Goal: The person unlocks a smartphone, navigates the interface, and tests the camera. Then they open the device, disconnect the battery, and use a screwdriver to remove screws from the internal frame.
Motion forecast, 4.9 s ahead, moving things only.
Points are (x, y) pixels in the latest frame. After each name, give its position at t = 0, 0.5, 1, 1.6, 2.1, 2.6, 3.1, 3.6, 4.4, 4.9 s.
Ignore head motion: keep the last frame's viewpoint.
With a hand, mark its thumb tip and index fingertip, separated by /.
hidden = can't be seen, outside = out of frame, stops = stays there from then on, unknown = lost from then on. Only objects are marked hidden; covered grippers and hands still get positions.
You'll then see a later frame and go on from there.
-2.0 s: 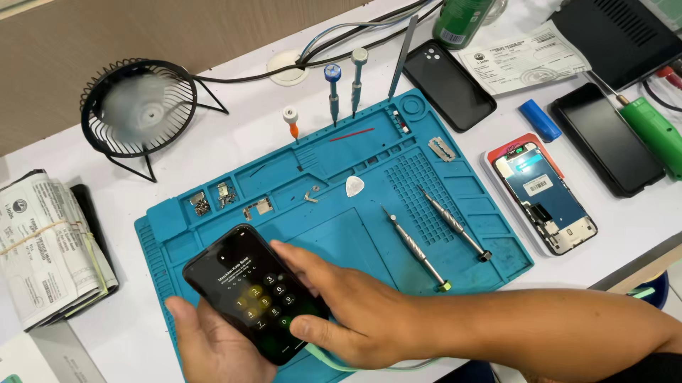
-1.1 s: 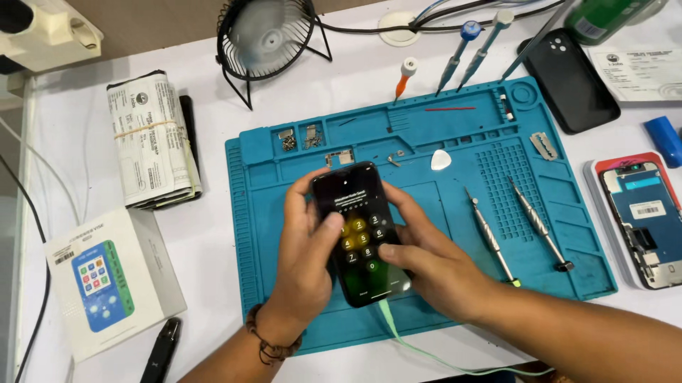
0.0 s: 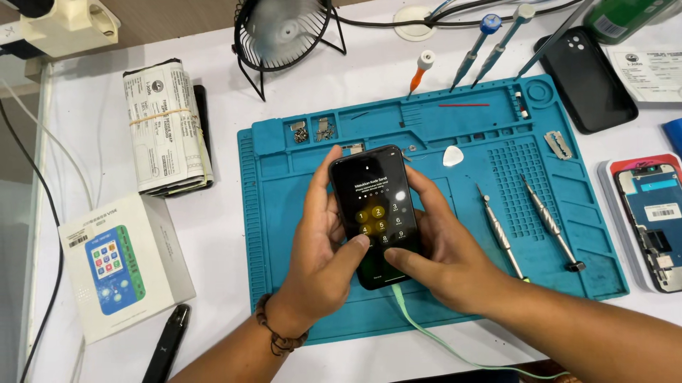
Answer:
black smartphone: (376, 217) (375, 218) (375, 219) (362, 228) (335, 216) (335, 217) (337, 216) (342, 220) (361, 233) (342, 222)
left hand: (366, 242)/(338, 159) (368, 239)/(340, 158) (351, 221)/(341, 159) (312, 196)/(379, 185) (271, 198)/(354, 173) (276, 199)/(365, 186) (279, 198)/(352, 172) (286, 202)/(361, 182) (311, 213)/(376, 188) (283, 201)/(356, 177)
right hand: (388, 258)/(396, 171) (388, 261)/(394, 172) (399, 259)/(391, 173) (399, 262)/(383, 176) (391, 273)/(376, 225) (361, 301)/(345, 250) (364, 318)/(343, 264) (356, 308)/(342, 257) (368, 250)/(364, 195) (352, 324)/(336, 277)

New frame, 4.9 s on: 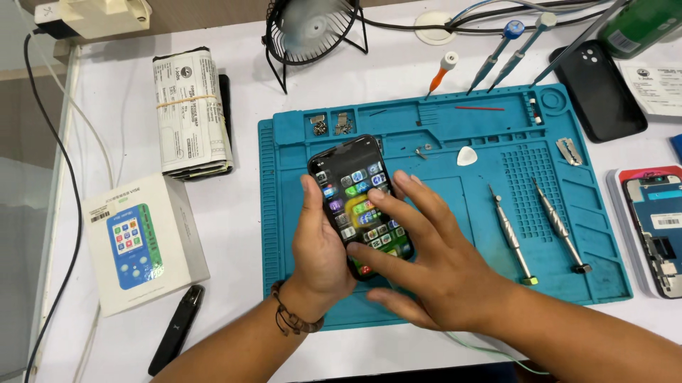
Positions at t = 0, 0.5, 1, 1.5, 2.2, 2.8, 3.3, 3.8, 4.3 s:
black smartphone: (361, 207) (340, 198) (361, 207) (368, 214) (345, 200) (374, 214) (366, 209) (398, 177) (419, 158)
left hand: (307, 183)/(376, 166) (280, 177)/(367, 169) (303, 186)/(372, 164) (318, 190)/(385, 173) (285, 182)/(376, 168) (325, 201)/(390, 182) (312, 195)/(376, 172) (355, 210)/(351, 145) (389, 223)/(379, 154)
right hand: (368, 304)/(355, 258) (388, 270)/(380, 237) (369, 301)/(358, 254) (392, 243)/(388, 200) (396, 245)/(397, 177) (380, 253)/(382, 189) (404, 249)/(385, 181) (437, 223)/(411, 161) (436, 221)/(431, 151)

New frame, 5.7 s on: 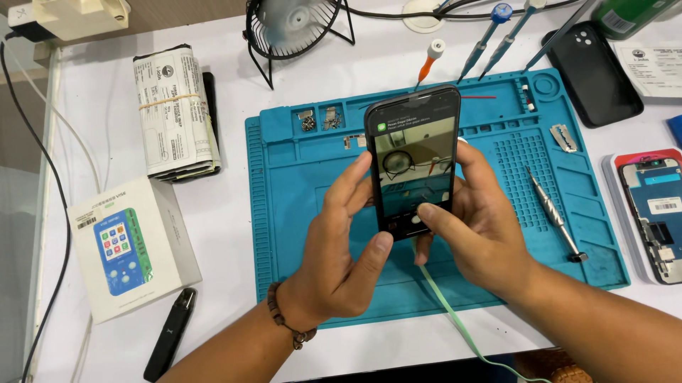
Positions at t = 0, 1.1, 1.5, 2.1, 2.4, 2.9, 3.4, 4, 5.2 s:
right hand: (422, 214)/(432, 142) (435, 229)/(428, 144) (433, 227)/(431, 144) (433, 228)/(432, 145) (430, 232)/(436, 150) (434, 234)/(438, 152) (432, 231)/(439, 151) (431, 234)/(438, 151) (404, 252)/(426, 144)

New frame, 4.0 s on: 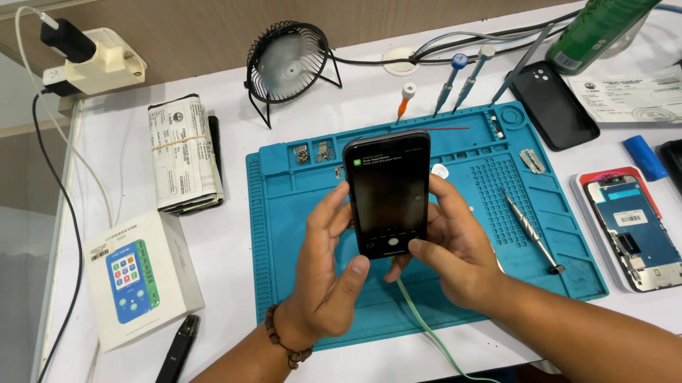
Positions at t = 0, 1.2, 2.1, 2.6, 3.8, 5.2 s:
black smartphone: (388, 194) (379, 194) (366, 206) (368, 204) (366, 205) (359, 217)
left hand: (364, 261)/(346, 190) (358, 251)/(340, 186) (361, 245)/(298, 166) (390, 267)/(348, 181) (386, 254)/(337, 177) (341, 219)/(312, 174)
right hand: (410, 249)/(412, 177) (387, 266)/(401, 171) (393, 268)/(392, 186) (398, 268)/(390, 183) (398, 273)/(387, 187) (395, 280)/(380, 194)

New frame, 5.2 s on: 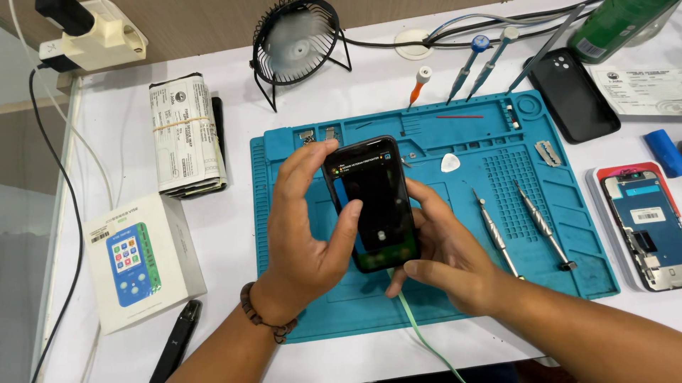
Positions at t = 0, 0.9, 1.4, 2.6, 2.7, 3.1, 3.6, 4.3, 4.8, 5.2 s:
left hand: (354, 206)/(325, 157) (368, 239)/(344, 165) (367, 226)/(336, 160) (379, 242)/(354, 169) (377, 241)/(355, 172) (375, 238)/(354, 171) (362, 238)/(354, 171) (359, 222)/(340, 166) (357, 219)/(339, 167) (374, 230)/(350, 166)
right hand: (407, 271)/(393, 182) (390, 273)/(395, 177) stops

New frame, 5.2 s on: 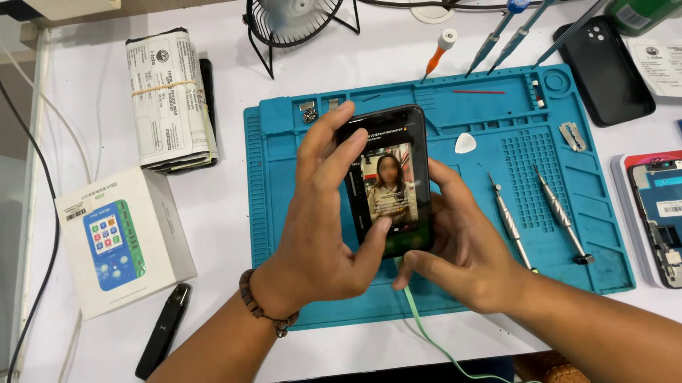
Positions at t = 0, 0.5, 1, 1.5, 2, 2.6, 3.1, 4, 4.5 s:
left hand: (388, 221)/(365, 145) (395, 230)/(368, 141) (389, 225)/(366, 138) (389, 227)/(368, 141) (393, 228)/(371, 140) (375, 200)/(352, 139) (361, 189)/(344, 137) (360, 209)/(348, 139) (356, 213)/(349, 141)

